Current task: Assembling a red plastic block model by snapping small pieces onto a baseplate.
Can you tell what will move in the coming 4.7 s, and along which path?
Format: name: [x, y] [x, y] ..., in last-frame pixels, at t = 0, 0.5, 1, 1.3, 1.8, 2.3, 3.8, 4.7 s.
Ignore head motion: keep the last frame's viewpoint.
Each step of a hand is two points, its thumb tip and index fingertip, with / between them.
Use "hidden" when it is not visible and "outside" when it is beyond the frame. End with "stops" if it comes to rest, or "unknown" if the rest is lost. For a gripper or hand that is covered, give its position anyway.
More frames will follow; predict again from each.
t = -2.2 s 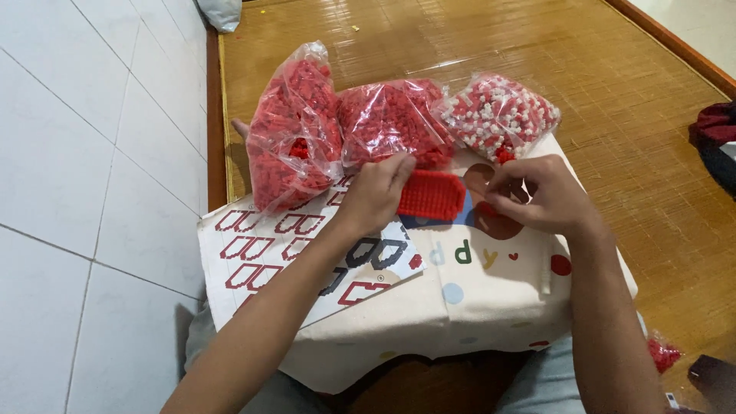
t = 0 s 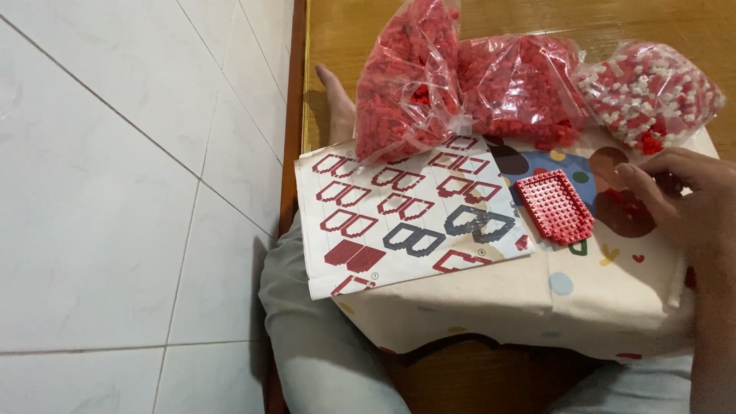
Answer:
right hand: [627, 172]/[632, 174] [628, 170]/[633, 173] [625, 164]/[633, 174] [625, 162]/[633, 173] [622, 165]/[630, 173] [622, 164]/[631, 179] [641, 157]/[651, 162] [648, 152]/[659, 153]

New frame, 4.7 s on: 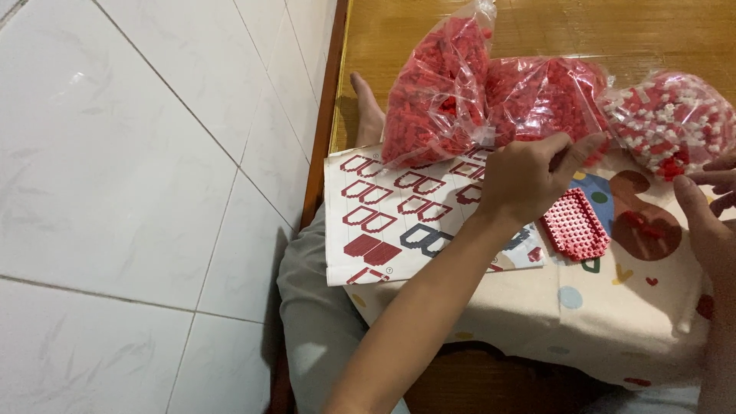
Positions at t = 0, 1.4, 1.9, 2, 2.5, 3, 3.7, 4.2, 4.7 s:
left hand: [596, 150]/[562, 175] [580, 145]/[570, 151] [582, 148]/[573, 152] [582, 148]/[574, 153] [582, 148]/[577, 151] [592, 154]/[585, 154] stops
right hand: [681, 181]/[693, 183] [684, 174]/[693, 173] [664, 154]/[681, 153] [666, 149]/[681, 152] [677, 159]/[683, 157] [686, 163]/[695, 165] [668, 170]/[684, 162] [662, 147]/[674, 151] [656, 155]/[672, 151]

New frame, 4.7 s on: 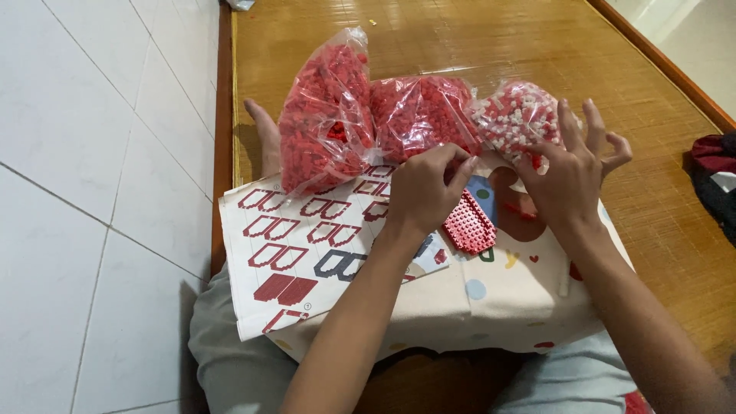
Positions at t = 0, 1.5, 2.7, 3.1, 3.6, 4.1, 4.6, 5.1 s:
left hand: [468, 162]/[465, 164] [516, 184]/[510, 194] [508, 173]/[501, 182] [503, 181]/[498, 183] [500, 234]/[496, 225] [492, 237]/[497, 224] [437, 173]/[439, 167] [441, 168]/[441, 159]
right hand: [518, 150]/[528, 145] [515, 189]/[517, 187] [547, 172]/[555, 173] [597, 201]/[605, 192] [526, 264]/[519, 259] [529, 247]/[523, 235] [474, 152]/[468, 150] [458, 164]/[457, 150]

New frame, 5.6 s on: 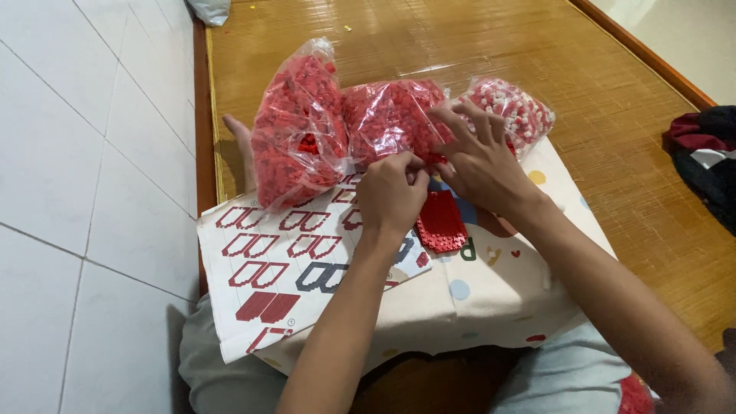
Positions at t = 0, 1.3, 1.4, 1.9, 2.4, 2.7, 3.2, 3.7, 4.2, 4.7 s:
small red block: [438, 162] [498, 217] [497, 220] [521, 279] [532, 293] [539, 302] [459, 159] [440, 142] [439, 149] [437, 152]
left hand: [419, 174]/[423, 167] [497, 223]/[495, 218] [497, 226]/[492, 222] [488, 236]/[480, 230] [495, 257]/[497, 237] [494, 264]/[487, 253] [456, 176]/[448, 161] [439, 157]/[426, 143] [435, 155]/[426, 142] [434, 154]/[426, 142]
right hand: [434, 161]/[442, 152] [499, 237]/[497, 225] [501, 239]/[499, 221] [523, 262]/[518, 253] outside/[471, 408] [538, 322]/[539, 298] [477, 171]/[476, 154] [448, 144]/[444, 132] [447, 154]/[441, 143] [445, 156]/[440, 147]

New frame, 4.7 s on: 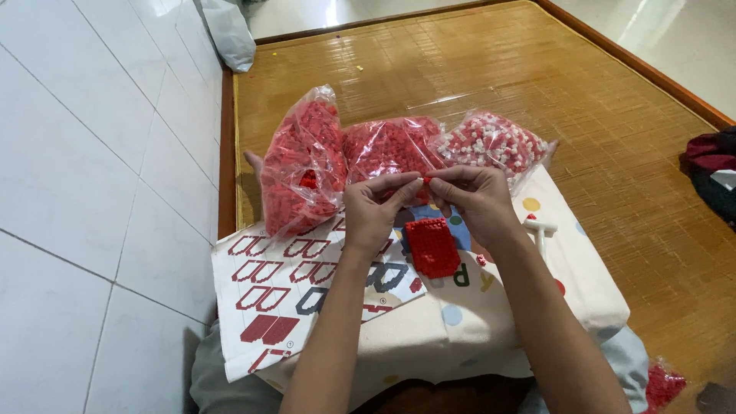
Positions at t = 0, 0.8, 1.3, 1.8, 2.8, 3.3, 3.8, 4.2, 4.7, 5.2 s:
small red block: [481, 260] [481, 260] [481, 260] [481, 260] [481, 260] [481, 260] [481, 260] [469, 232] [453, 196] [437, 160]
right hand: [433, 183]/[429, 175] [433, 186]/[430, 175] [430, 185]/[429, 175] [425, 184]/[423, 174] [431, 177]/[428, 169] [426, 182]/[427, 177] [422, 187]/[423, 184] [445, 205]/[456, 202] [482, 263]/[481, 262] [443, 172]/[443, 150]

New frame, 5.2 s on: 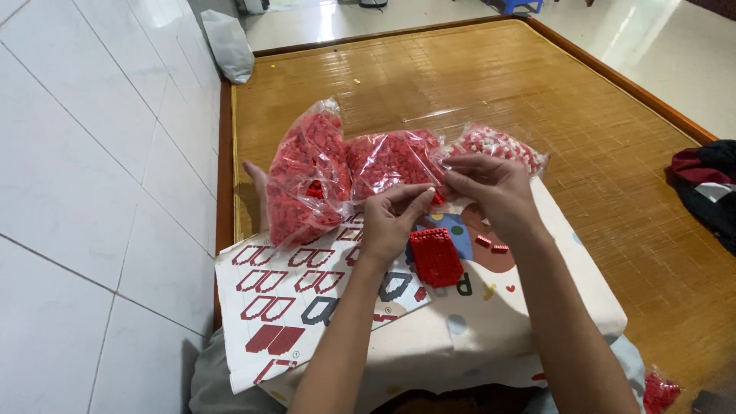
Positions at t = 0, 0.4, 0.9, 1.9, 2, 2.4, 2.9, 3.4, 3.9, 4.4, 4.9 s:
small red block: [445, 169] [449, 183] [447, 184] [442, 184] [441, 185] [440, 185] [440, 185] [440, 185] [440, 185] [436, 189] [432, 193]
right hand: [449, 181]/[449, 159] [454, 182]/[453, 178] [456, 180]/[449, 179] [448, 182]/[447, 179] [446, 181]/[445, 179] [440, 180]/[443, 178] [440, 181]/[443, 179] [431, 191]/[436, 191] [453, 179]/[451, 183] [448, 184]/[444, 187] [449, 184]/[450, 189]

